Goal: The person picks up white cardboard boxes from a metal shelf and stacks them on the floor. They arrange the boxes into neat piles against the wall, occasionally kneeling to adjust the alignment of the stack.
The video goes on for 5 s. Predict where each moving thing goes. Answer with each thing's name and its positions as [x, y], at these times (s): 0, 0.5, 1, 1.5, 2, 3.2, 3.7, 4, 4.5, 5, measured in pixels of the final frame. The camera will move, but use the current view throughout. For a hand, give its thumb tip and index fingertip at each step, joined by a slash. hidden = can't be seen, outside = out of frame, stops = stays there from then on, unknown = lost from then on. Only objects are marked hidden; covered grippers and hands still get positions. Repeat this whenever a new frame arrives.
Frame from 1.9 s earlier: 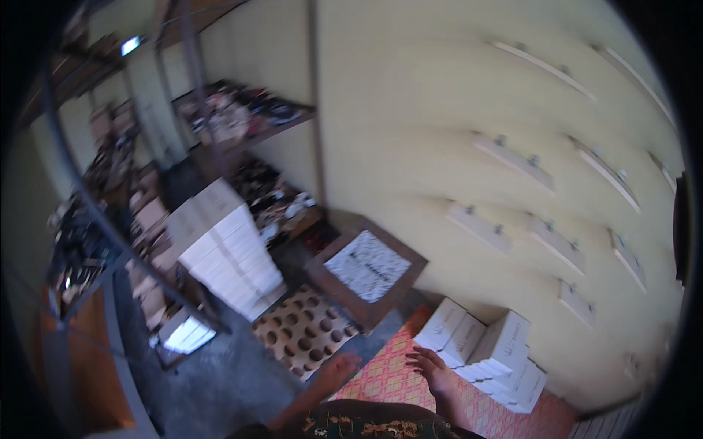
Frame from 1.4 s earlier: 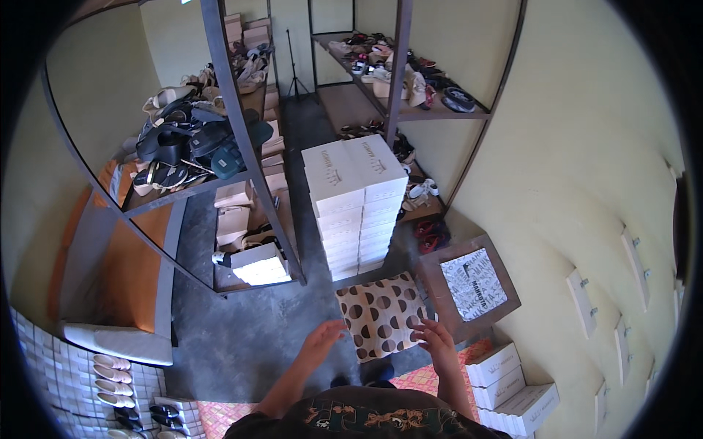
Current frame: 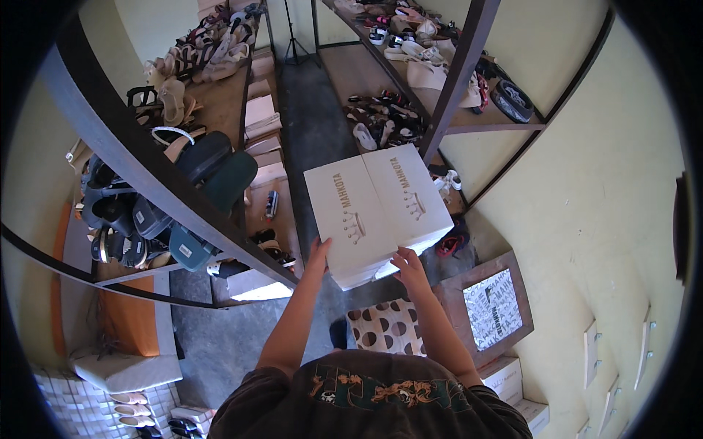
white Mahkota shoe box: [347, 216] [343, 225] [359, 310] [453, 379] outside outside outside outside [534, 435] [527, 426]
left hand: [331, 239]/[325, 236] [320, 244]/[324, 240] [317, 315]/[331, 306] [403, 382]/[408, 365] outside/[435, 433] outside outside outside [519, 434]/[513, 432] [510, 425]/[506, 422]
right hand: [394, 257]/[397, 250] [391, 262]/[390, 250] [425, 334]/[415, 318] [492, 395]/[480, 384] outside outside outside outside outside outside

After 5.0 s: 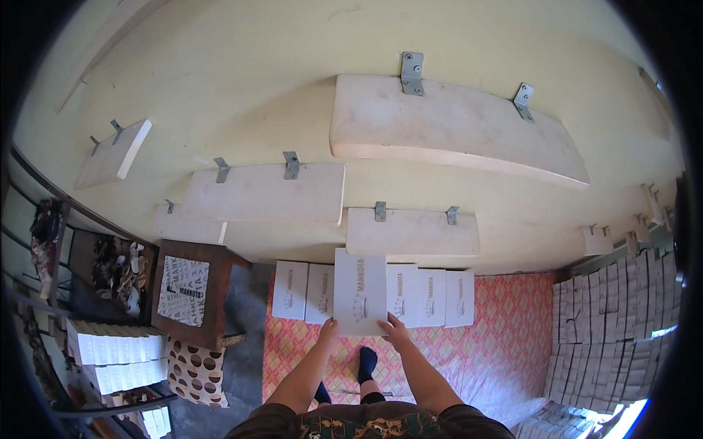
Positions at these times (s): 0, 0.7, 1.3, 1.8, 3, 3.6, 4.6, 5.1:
white Mahkota shoe box: [360, 292] [361, 286] [362, 274] stops
left hand: [337, 318]/[338, 316] [336, 311]/[336, 303] [279, 347]/[279, 336] [209, 431]/[205, 420] outside [106, 411]/[107, 406] [92, 354]/[94, 351] [90, 353]/[93, 350]
right hand: [380, 322]/[384, 312] [381, 313]/[388, 304] [339, 330]/[341, 306] [218, 406]/[202, 386] [117, 383]/[113, 372] [97, 358]/[94, 348] [88, 329]/[94, 325] [87, 331]/[92, 328]

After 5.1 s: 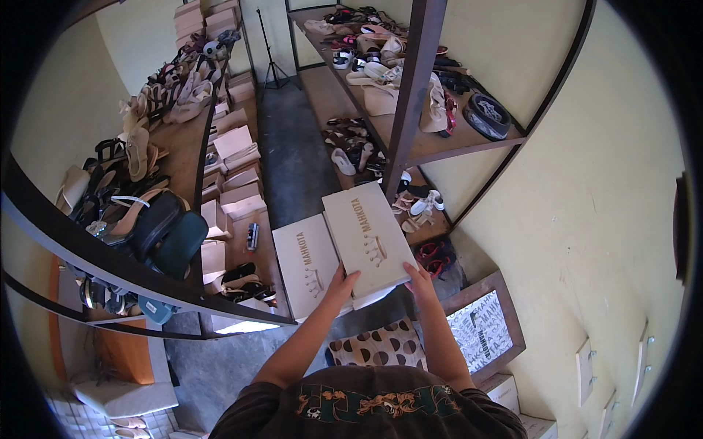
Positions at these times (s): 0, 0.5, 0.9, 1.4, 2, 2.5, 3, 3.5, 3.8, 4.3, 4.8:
white Mahkota shoe box: [368, 239] [377, 269] [403, 310] [462, 362] [495, 421] outside outside outside outside outside outside
left hand: [359, 272]/[352, 259] [358, 312]/[343, 289] [370, 356]/[356, 327] [414, 396]/[409, 368] [440, 438]/[441, 411] outside outside outside outside outside outside
right hand: [408, 264]/[404, 258] [416, 308]/[411, 299] [440, 356]/[435, 337] [479, 400]/[473, 377] outside/[489, 429] outside outside unknown

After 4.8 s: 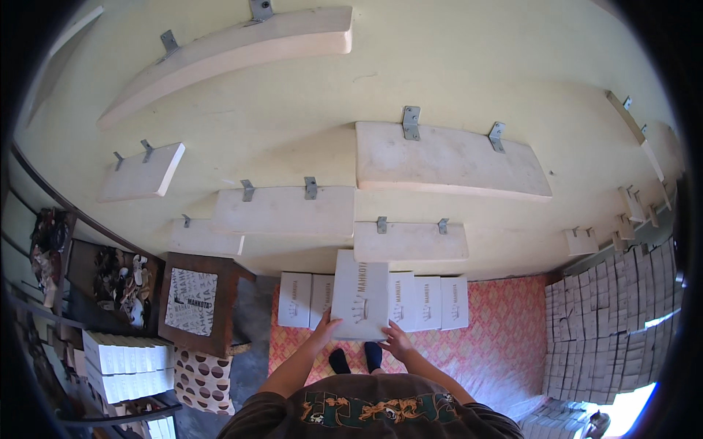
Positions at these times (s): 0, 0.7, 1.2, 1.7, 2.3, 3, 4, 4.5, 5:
left hand: [341, 321]/[336, 307] [349, 313]/[339, 301] [346, 311]/[338, 302] [345, 309]/[336, 303] [346, 309]/[339, 305] [345, 305]/[336, 301] [347, 306]/[336, 301] [342, 317]/[336, 309] [340, 341]/[345, 342]
right hand: [385, 330]/[384, 320] [377, 318]/[382, 315] [373, 320]/[381, 316] [371, 319]/[382, 315] [373, 321]/[382, 313] [371, 317]/[384, 312] [374, 316]/[387, 311] [392, 335]/[396, 322] [387, 351]/[382, 349]

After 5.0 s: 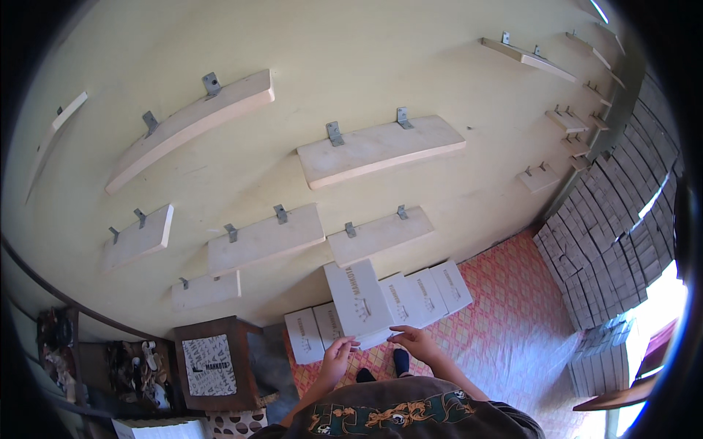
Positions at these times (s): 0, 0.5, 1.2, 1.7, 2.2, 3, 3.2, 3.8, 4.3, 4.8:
left hand: [350, 341]/[356, 342] [366, 371]/[368, 367] outside/[390, 431] outside outside outside outside outside outside outside
right hand: [396, 336]/[392, 338] [403, 362]/[399, 352] [442, 424]/[438, 408] outside outside outside outside outside outside outside

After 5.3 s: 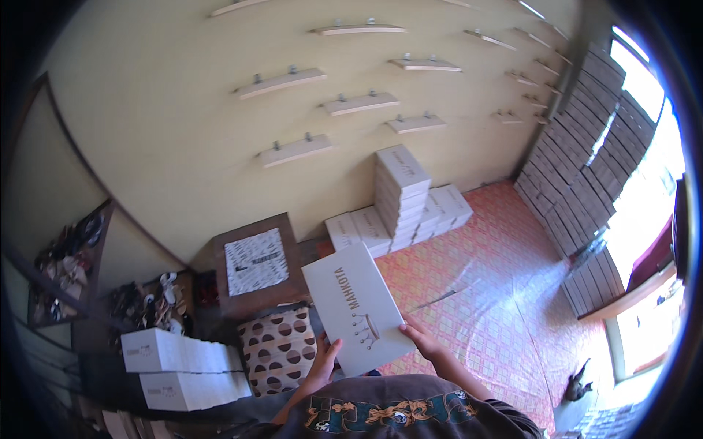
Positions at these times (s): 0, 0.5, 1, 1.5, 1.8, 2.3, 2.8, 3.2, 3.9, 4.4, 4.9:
white Mahkota shoe box: [357, 309] [414, 271] [419, 201] [429, 175] [419, 169] [407, 162] [403, 165] [402, 166] [407, 154] stops
left hand: [338, 341]/[331, 332] [388, 294]/[383, 294] [401, 221]/[391, 224] [416, 194]/[409, 202] [406, 185]/[404, 192] [395, 175]/[397, 182] [392, 176]/[391, 179] [390, 176]/[387, 180] [396, 189]/[380, 190] [385, 235]/[372, 239] [372, 381]/[360, 381]
right hand: [402, 325]/[395, 316] [446, 296]/[438, 293] [448, 219]/[439, 224] [454, 186]/[446, 192] [442, 178]/[436, 185] [428, 169]/[425, 177] [421, 173]/[419, 179] [419, 170]/[420, 178] [440, 165]/[436, 164] [422, 188]/[413, 191] [375, 282]/[361, 284]

